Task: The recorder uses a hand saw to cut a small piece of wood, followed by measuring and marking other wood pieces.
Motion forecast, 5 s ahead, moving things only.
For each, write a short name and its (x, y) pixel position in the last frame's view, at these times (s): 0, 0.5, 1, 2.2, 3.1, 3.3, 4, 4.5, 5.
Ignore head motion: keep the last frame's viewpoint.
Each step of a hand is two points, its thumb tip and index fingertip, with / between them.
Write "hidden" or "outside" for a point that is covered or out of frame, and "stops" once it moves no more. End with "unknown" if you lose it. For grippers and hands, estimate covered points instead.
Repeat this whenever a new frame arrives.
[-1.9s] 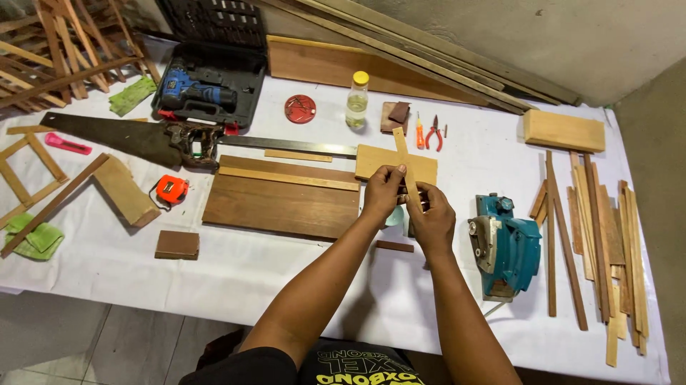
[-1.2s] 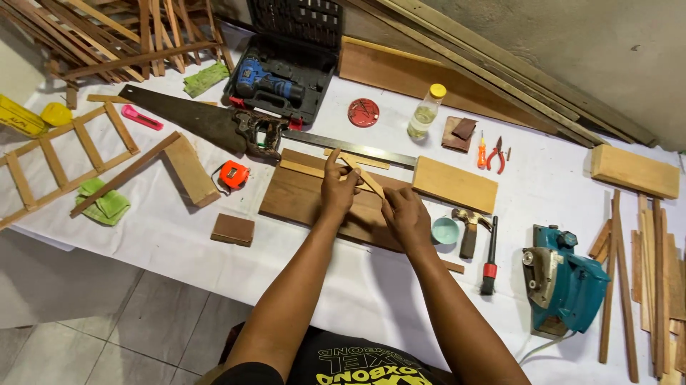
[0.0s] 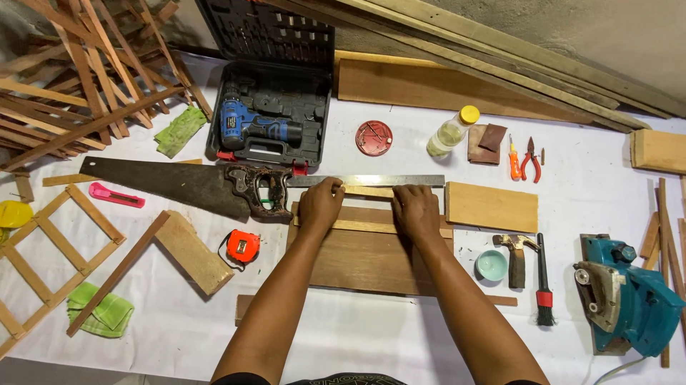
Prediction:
left hand: (343, 188)/(338, 184) (351, 201)/(344, 182) (344, 199)/(348, 183) (419, 244)/(420, 227) (654, 307)/(676, 293) outside outside outside outside/(683, 267)
right hand: (394, 199)/(396, 190) (397, 198)/(397, 188) (395, 201)/(394, 191) (423, 248)/(428, 232) (659, 312)/(671, 299) outside outside outside outside

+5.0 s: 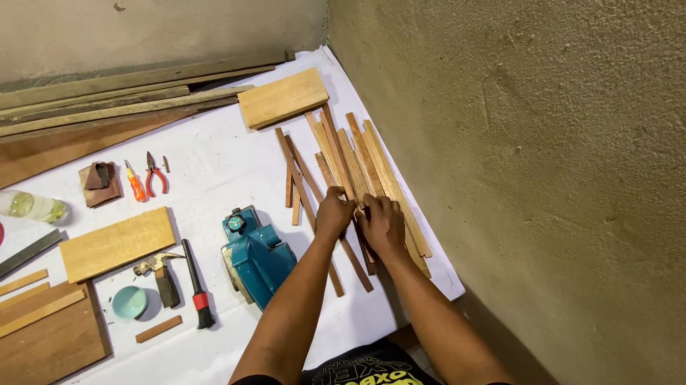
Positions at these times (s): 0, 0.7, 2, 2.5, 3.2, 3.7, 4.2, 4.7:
bunch of thin wood strips: (370, 182) (371, 184) (368, 177) (368, 183) (366, 185) (369, 186) (370, 182) (379, 196)
left hand: (355, 201)/(340, 191) (361, 197)/(356, 195) (350, 201)/(337, 189) (343, 202)/(331, 181) (337, 195)/(326, 181) (341, 198)/(334, 187) (335, 200)/(325, 189) (338, 193)/(328, 189)
right hand: (361, 214)/(367, 196) (364, 213)/(369, 206) (366, 214)/(373, 199) (349, 215)/(349, 203) (347, 208)/(350, 203) stops

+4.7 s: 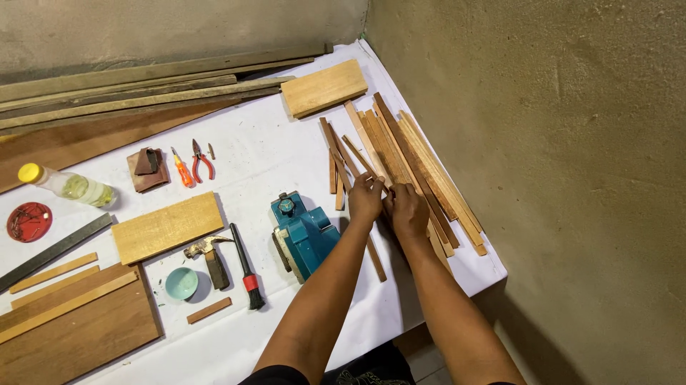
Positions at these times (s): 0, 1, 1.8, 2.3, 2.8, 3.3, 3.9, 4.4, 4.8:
short pale wood strip: (363, 163) (294, 187) (158, 243) (58, 273) (56, 270) (70, 262) (76, 255) stops
left hand: (381, 178)/(368, 174) (252, 195)/(244, 176) (80, 276)/(88, 264) outside outside outside outside outside outside
right hand: (390, 192)/(394, 190) (333, 205)/(329, 189) (172, 259)/(168, 244) (43, 296)/(35, 283) (37, 282)/(35, 271) (59, 271)/(57, 260) outside outside outside

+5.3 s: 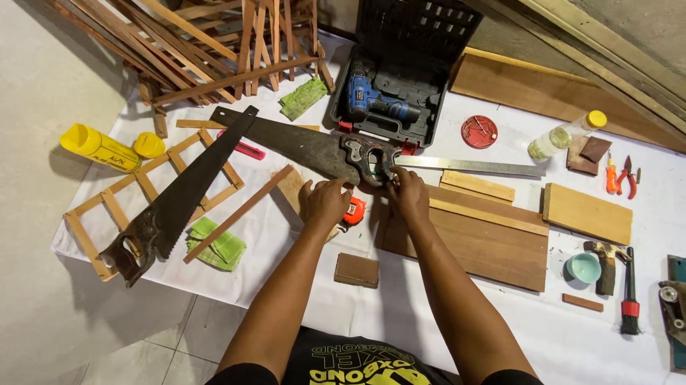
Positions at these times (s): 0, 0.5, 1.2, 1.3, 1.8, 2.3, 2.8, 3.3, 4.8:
small brown wood piece: (582, 303) (582, 303) (582, 303) (582, 303) (582, 303) (582, 303) (582, 287) (585, 292) (345, 231)
left hand: (350, 191)/(345, 179) (336, 177)/(332, 164) (347, 177)/(341, 178) (348, 181)/(341, 181) (368, 184)/(357, 185) (506, 232)/(506, 220) (619, 306)/(618, 292) (616, 304)/(610, 295) (341, 243)/(337, 230)
right hand: (387, 187)/(392, 169) (390, 163)/(393, 154) (385, 177)/(388, 169) (381, 182)/(384, 173) (390, 195)/(393, 185) (516, 236)/(520, 225) (629, 303)/(633, 296) (629, 312)/(634, 302) (367, 244)/(361, 232)

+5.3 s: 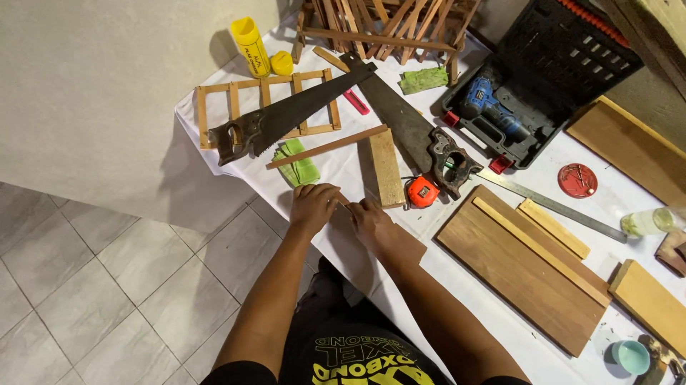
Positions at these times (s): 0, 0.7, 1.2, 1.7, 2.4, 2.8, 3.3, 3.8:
small brown wood piece: (342, 200) (356, 197) stops
thick wood block: (386, 168) (390, 161) (395, 167) (395, 163) (398, 157) stops
orange tape measure: (422, 192) (422, 180) (443, 184) stops
green pencil: (453, 165) (453, 165) hidden hidden hidden hidden (479, 182) (508, 185)
left hand: (335, 201)/(337, 189) (401, 156)/(404, 143) (374, 144)/(380, 132) (376, 152)/(380, 139) (478, 179)/(483, 162) (489, 177)/(494, 162) (481, 182)/(488, 163) (478, 178)/(491, 167)
right hand: (352, 216)/(348, 207) (417, 181)/(418, 172) (403, 142)/(408, 131) (401, 156)/(407, 143) (488, 190)/(491, 180) (489, 183)/(491, 175) (485, 184)/(490, 181) (523, 196)/(528, 196)

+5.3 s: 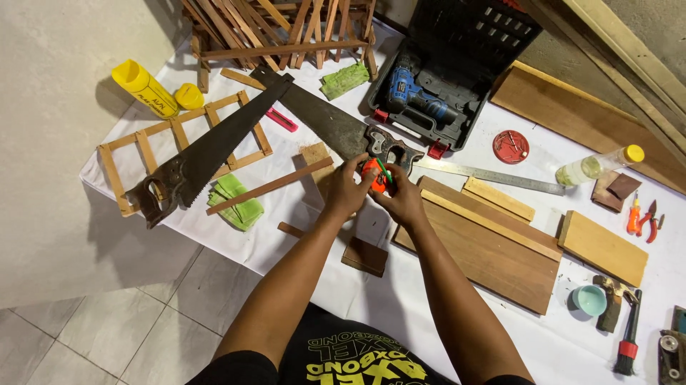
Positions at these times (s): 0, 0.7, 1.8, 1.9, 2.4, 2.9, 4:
long brown wood strip: (270, 186) (270, 186) (276, 183) (276, 183) (285, 184) (292, 183) (291, 185)
orange tape measure: (373, 176) (309, 144) (280, 188) (281, 187) (294, 188) (303, 186) (305, 186)
green pencil: (384, 170) (342, 122) (344, 140) (340, 140) (354, 143) (371, 144) (337, 149)
left hand: (376, 170)/(365, 154) (308, 141)/(313, 128) (284, 177)/(278, 188) (284, 178)/(279, 189) (293, 178)/(291, 185) (303, 178)/(298, 181) (304, 173)/(298, 175)
right hand: (371, 195)/(387, 167) (331, 138)/(328, 130) (338, 153)/(339, 156) (336, 154)/(338, 156) (343, 157)/(345, 160) (354, 157)/(354, 155) (320, 153)/(320, 157)

